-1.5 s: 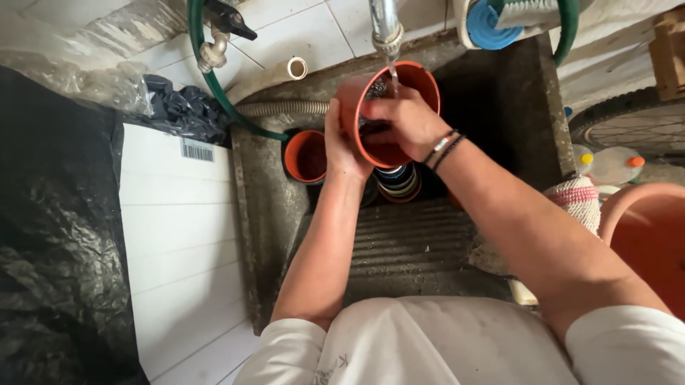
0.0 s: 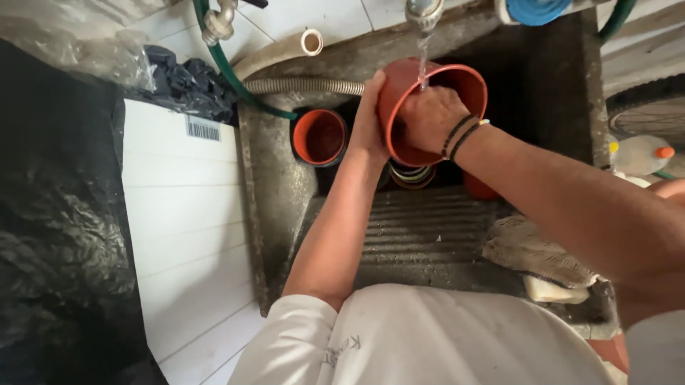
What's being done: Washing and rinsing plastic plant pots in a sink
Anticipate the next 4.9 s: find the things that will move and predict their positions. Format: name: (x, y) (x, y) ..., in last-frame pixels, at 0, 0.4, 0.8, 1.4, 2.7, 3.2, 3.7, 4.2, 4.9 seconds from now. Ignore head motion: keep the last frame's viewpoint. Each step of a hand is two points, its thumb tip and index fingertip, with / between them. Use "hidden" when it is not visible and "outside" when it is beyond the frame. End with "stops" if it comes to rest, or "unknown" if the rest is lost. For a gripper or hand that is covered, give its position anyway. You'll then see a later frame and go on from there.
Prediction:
large terracotta-colored plastic plant pot: (430, 110) (439, 109) (424, 96) (428, 102) (418, 99) (425, 101) (392, 94) (421, 95) (424, 99)
left hand: (382, 74)/(408, 76) (395, 67)/(410, 74) (367, 67)/(401, 66) (379, 57)/(399, 70) (355, 63)/(389, 69) (370, 55)/(394, 66) (343, 64)/(384, 64) (367, 82)/(391, 84) (364, 60)/(397, 62)
right hand: (409, 121)/(416, 117) (407, 122)/(412, 121) (392, 98)/(398, 105) (404, 101)/(406, 98) (409, 110)/(398, 106) (398, 98)/(394, 102) (431, 95)/(433, 95) (396, 77)/(390, 77) (377, 108)/(382, 104)

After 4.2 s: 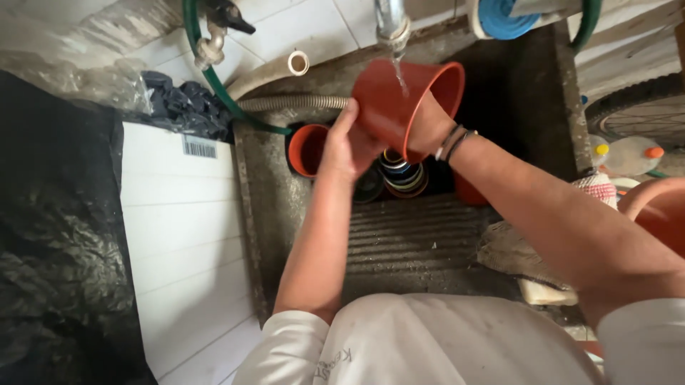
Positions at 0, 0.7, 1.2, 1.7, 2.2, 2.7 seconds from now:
large terracotta-colored plastic plant pot: (407, 107) (409, 111) (404, 122) (405, 112) (400, 122) (439, 125)
steel wool scrubber: hidden (393, 111) (425, 105) (457, 99) (465, 126) (473, 154)
left hand: (353, 98)/(377, 98) (350, 77)/(382, 77) (353, 82)/(383, 92) (364, 128)/(349, 110) (354, 98)/(368, 102) (330, 177)/(334, 150)
right hand: (382, 91)/(376, 92) (365, 122)/(369, 117) (393, 164)/(376, 145) (405, 95)/(424, 92) (386, 168)/(388, 155) (442, 159)/(458, 145)

